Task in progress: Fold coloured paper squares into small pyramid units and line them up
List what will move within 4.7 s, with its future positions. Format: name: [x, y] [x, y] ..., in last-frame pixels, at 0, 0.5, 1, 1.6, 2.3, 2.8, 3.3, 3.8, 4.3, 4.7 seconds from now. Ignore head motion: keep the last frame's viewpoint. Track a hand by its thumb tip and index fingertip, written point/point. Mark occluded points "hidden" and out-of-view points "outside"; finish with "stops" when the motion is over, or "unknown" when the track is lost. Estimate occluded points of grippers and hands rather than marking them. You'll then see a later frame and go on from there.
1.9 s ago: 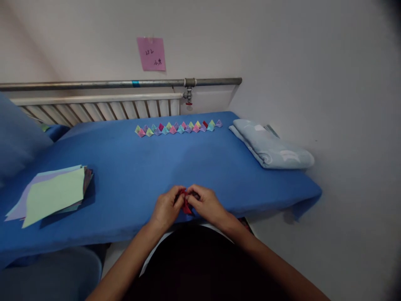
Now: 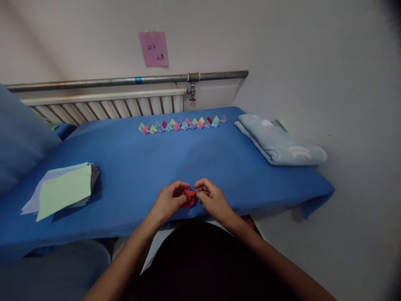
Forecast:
red folded paper unit: [189, 196] [190, 201] [190, 196] [191, 197] [191, 196] [192, 188] [191, 182] [189, 185] [186, 186] [186, 187]
left hand: [189, 195]/[191, 188] [189, 199]/[195, 196] [190, 193]/[194, 193] [188, 191]/[190, 196] [187, 190]/[188, 196] [188, 185]/[190, 189] [187, 182]/[191, 183] [184, 181]/[189, 183] [171, 181]/[175, 179] [179, 192]/[184, 188]
right hand: [197, 192]/[194, 189] [196, 194]/[193, 190] [193, 197]/[190, 190] [194, 194]/[188, 191] [193, 191]/[192, 198] [196, 184]/[193, 190] unknown

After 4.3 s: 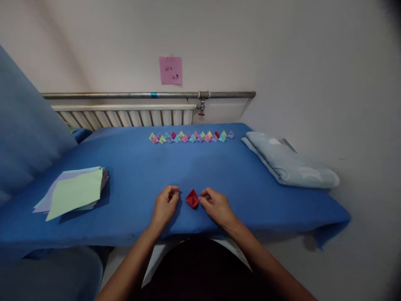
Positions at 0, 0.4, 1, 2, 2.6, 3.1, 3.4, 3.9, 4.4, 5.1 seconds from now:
left hand: [178, 192]/[181, 190] [185, 204]/[190, 200] [186, 206]/[191, 204] [184, 203]/[191, 197] [184, 204]/[190, 201] [184, 203]/[190, 200] [185, 202]/[192, 200] [183, 202]/[190, 200] [182, 202]/[191, 198] [178, 202]/[188, 197]
right hand: [201, 197]/[200, 199] [201, 207]/[194, 204] [199, 206]/[192, 204] [199, 204]/[191, 201] [200, 204]/[191, 200] [200, 204]/[191, 200] [200, 203]/[191, 199] [201, 203]/[191, 200] [201, 201]/[192, 198] [202, 199]/[194, 199]

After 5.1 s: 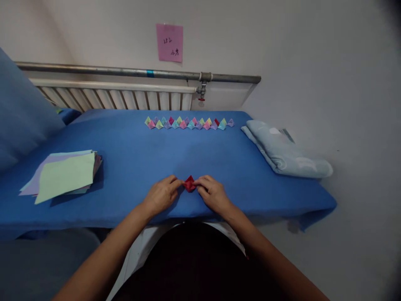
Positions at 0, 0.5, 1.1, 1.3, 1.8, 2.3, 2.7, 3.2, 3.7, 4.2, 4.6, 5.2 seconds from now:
red folded paper unit: [190, 184] [190, 184] [188, 183] [188, 183] [191, 182] [190, 182] [190, 182] [190, 183] [189, 183] [189, 185] [188, 183] [197, 178]
left hand: [175, 188]/[184, 184] [180, 193]/[180, 193] [178, 192]/[180, 194] [176, 188]/[178, 188] [187, 178]/[187, 181] [186, 177]/[187, 181] [186, 178]/[187, 181] [183, 186]/[187, 183] [186, 190]/[188, 191] [174, 187]/[180, 182] [175, 184]/[180, 180] [187, 176]/[195, 172]
right hand: [199, 185]/[191, 185] [201, 189]/[195, 190] [190, 190]/[186, 189] [194, 188]/[190, 186] [194, 180]/[191, 182] [194, 179]/[192, 182] [193, 179]/[190, 182] [195, 190]/[192, 188] [192, 190]/[190, 192] [195, 191]/[191, 189] [194, 189]/[190, 190] [204, 177]/[200, 175]

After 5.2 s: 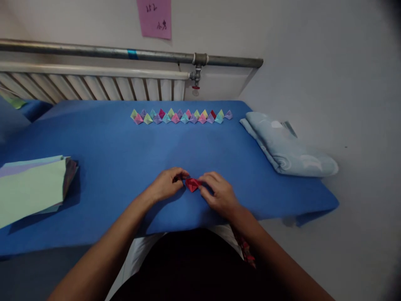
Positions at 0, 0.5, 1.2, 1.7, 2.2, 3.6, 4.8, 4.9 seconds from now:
left hand: [181, 183]/[190, 178] [181, 179]/[189, 175] [182, 179]/[189, 175] [181, 178]/[189, 174] [180, 177]/[189, 173] [183, 170]/[187, 169] [182, 179]/[188, 176] [184, 181]/[188, 178]
right hand: [200, 185]/[196, 183] [193, 181]/[189, 181] [193, 180]/[192, 184] [190, 180]/[191, 182] [189, 181]/[190, 183] [203, 186]/[200, 178] [202, 183]/[196, 173] [199, 182]/[196, 171]

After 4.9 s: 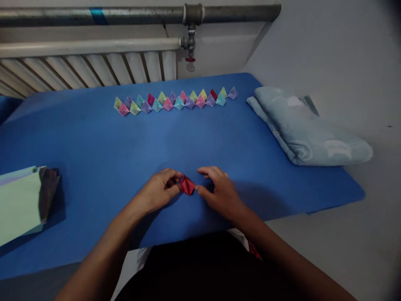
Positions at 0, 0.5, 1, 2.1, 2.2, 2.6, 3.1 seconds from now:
left hand: [181, 185]/[186, 180] [186, 185]/[186, 184] [185, 185]/[186, 184] [183, 185]/[183, 183] [183, 185]/[183, 183] [178, 182]/[178, 178] [160, 177]/[160, 175]
right hand: [199, 184]/[195, 171] [190, 183]/[187, 164] [187, 182]/[187, 164] [187, 183]/[185, 163] [187, 183]/[184, 163] [201, 174]/[195, 166] [191, 175]/[184, 183]

